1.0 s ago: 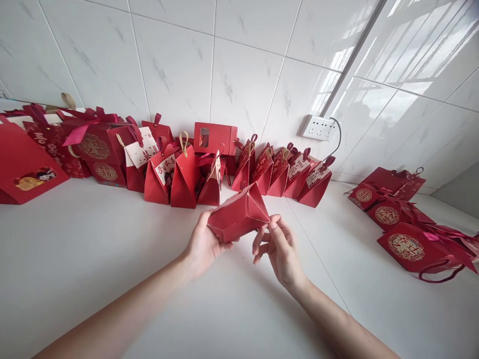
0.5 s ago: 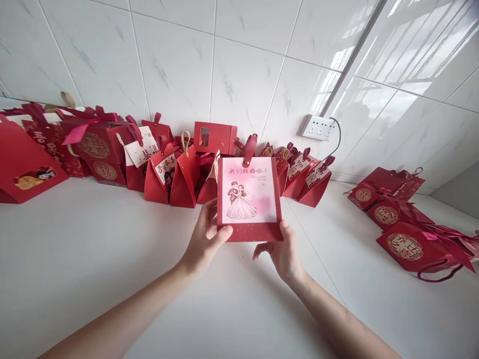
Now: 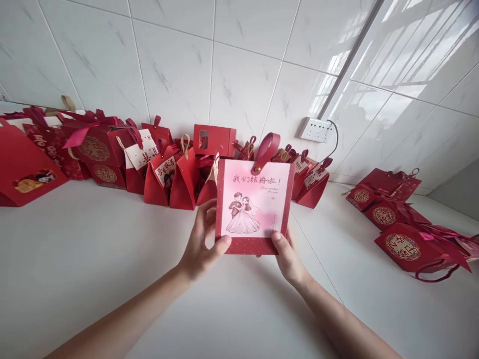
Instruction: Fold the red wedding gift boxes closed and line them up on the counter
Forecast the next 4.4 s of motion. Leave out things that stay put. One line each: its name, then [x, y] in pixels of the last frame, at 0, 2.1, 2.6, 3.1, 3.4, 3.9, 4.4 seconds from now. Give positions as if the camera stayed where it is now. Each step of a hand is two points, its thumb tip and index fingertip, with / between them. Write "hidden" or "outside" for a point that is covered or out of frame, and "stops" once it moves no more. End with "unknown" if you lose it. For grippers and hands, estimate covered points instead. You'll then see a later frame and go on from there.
red gift box with cartoon bride and groom and cream flap: [209, 186] [209, 186] [209, 186] [209, 186] [209, 186] [222, 180] [298, 220]

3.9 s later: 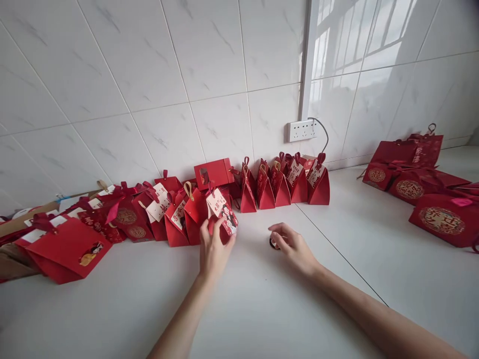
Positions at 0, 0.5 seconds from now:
red gift box with cartoon bride and groom and cream flap: [223, 214] [275, 254]
left hand: [230, 233]/[223, 219] [258, 273]/[253, 253]
right hand: [271, 231]/[269, 232] [287, 227]/[283, 239]

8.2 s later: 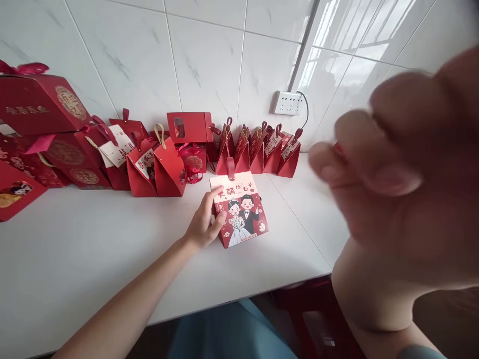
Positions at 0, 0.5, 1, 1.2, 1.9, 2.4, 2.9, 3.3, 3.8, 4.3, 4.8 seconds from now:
red gift box with cartoon bride and groom and cream flap: [239, 209] [240, 211] [233, 210] [230, 209] [233, 201] [232, 200] [233, 202] [237, 199] [47, 158] [61, 209] [61, 209]
left hand: [225, 211]/[221, 189] [224, 211]/[222, 189] [217, 210]/[218, 190] [217, 209]/[216, 199] [219, 203]/[203, 174] [226, 203]/[214, 192] [228, 205]/[215, 197] [226, 211]/[213, 189] [103, 182]/[41, 185] [110, 243]/[84, 264] [172, 184]/[163, 169]

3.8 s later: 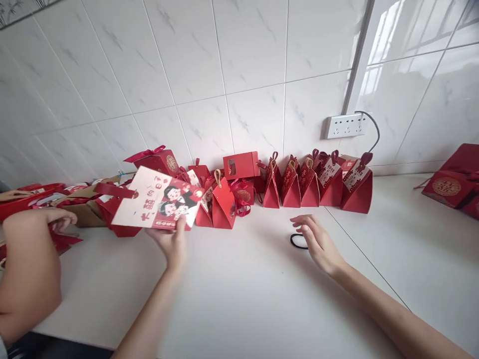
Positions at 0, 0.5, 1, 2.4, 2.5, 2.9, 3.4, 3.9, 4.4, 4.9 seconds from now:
red gift box with cartoon bride and groom and cream flap: [161, 201] [162, 233] stops
red gift box with clear window and gold handle: [224, 203] [224, 203] [221, 201] [278, 259] [277, 259] [278, 259] [279, 260] [281, 260] [281, 264] [282, 265]
left hand: [184, 216]/[156, 216] [183, 264]/[167, 277] [226, 216]/[220, 202] [268, 237]/[280, 237] [267, 237]/[281, 235] [270, 241]/[282, 231] [266, 237]/[281, 229] [266, 236]/[283, 233] [268, 240]/[283, 237] [271, 241]/[273, 233]
right hand: [302, 224]/[290, 225] [280, 240]/[275, 249] [277, 254]/[273, 262] [285, 247]/[278, 235] [285, 247]/[279, 236] [286, 248]/[275, 236] [286, 248]/[279, 242] [286, 242]/[287, 235] [283, 244]/[291, 240] [282, 246]/[278, 248]

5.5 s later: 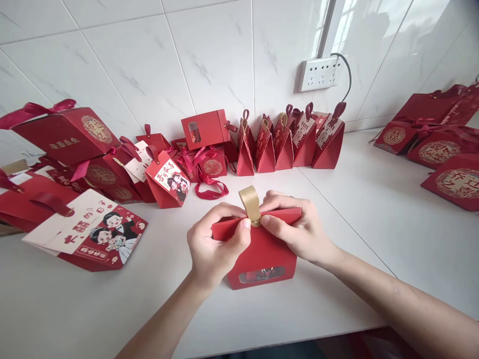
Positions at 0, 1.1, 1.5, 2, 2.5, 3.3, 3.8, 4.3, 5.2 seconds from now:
red gift box with clear window and gold handle: [259, 249] [250, 211] [261, 189] [268, 189] [269, 188] [268, 188] [268, 188] [269, 187] [263, 190]
left hand: [245, 217]/[247, 221] [214, 200]/[220, 187] [246, 223]/[234, 193] [248, 229]/[236, 192] [249, 231]/[236, 189] [247, 230]/[236, 189] [248, 230]/[239, 191] [251, 231]/[236, 189] [224, 223]/[229, 192]
right hand: [260, 217]/[253, 224] [264, 194]/[259, 203] [284, 173]/[278, 193] [293, 177]/[290, 199] [293, 178]/[289, 198] [292, 178]/[290, 199] [293, 179]/[288, 198] [292, 178]/[286, 197] [292, 174]/[284, 175]

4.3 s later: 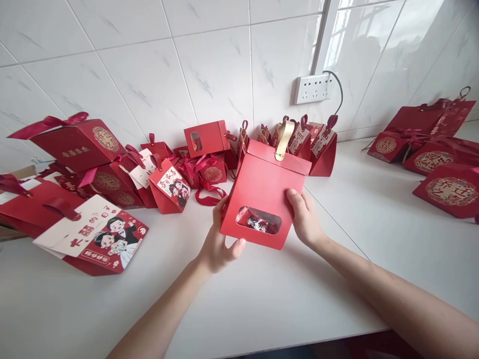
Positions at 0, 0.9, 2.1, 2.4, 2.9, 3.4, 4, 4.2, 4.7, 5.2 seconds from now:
red gift box with clear window and gold handle: [265, 194] [260, 197] [146, 236] [138, 241] [132, 239] [134, 243] stops
left hand: [248, 236]/[235, 196] [223, 228]/[228, 198] [146, 237]/[112, 234] [153, 254]/[104, 252] [150, 268]/[115, 268] [166, 303]/[148, 292] [196, 306]/[188, 317] [195, 310]/[187, 316] [174, 335]/[183, 338] [176, 271]/[186, 265]
right hand: [286, 186]/[282, 204] [286, 182]/[280, 183] [249, 245]/[239, 227] [246, 251]/[235, 238] [239, 252]/[233, 247] [245, 244]/[253, 253] [257, 247]/[262, 261] [257, 249]/[261, 263] [250, 241]/[257, 254] [247, 247]/[259, 260]

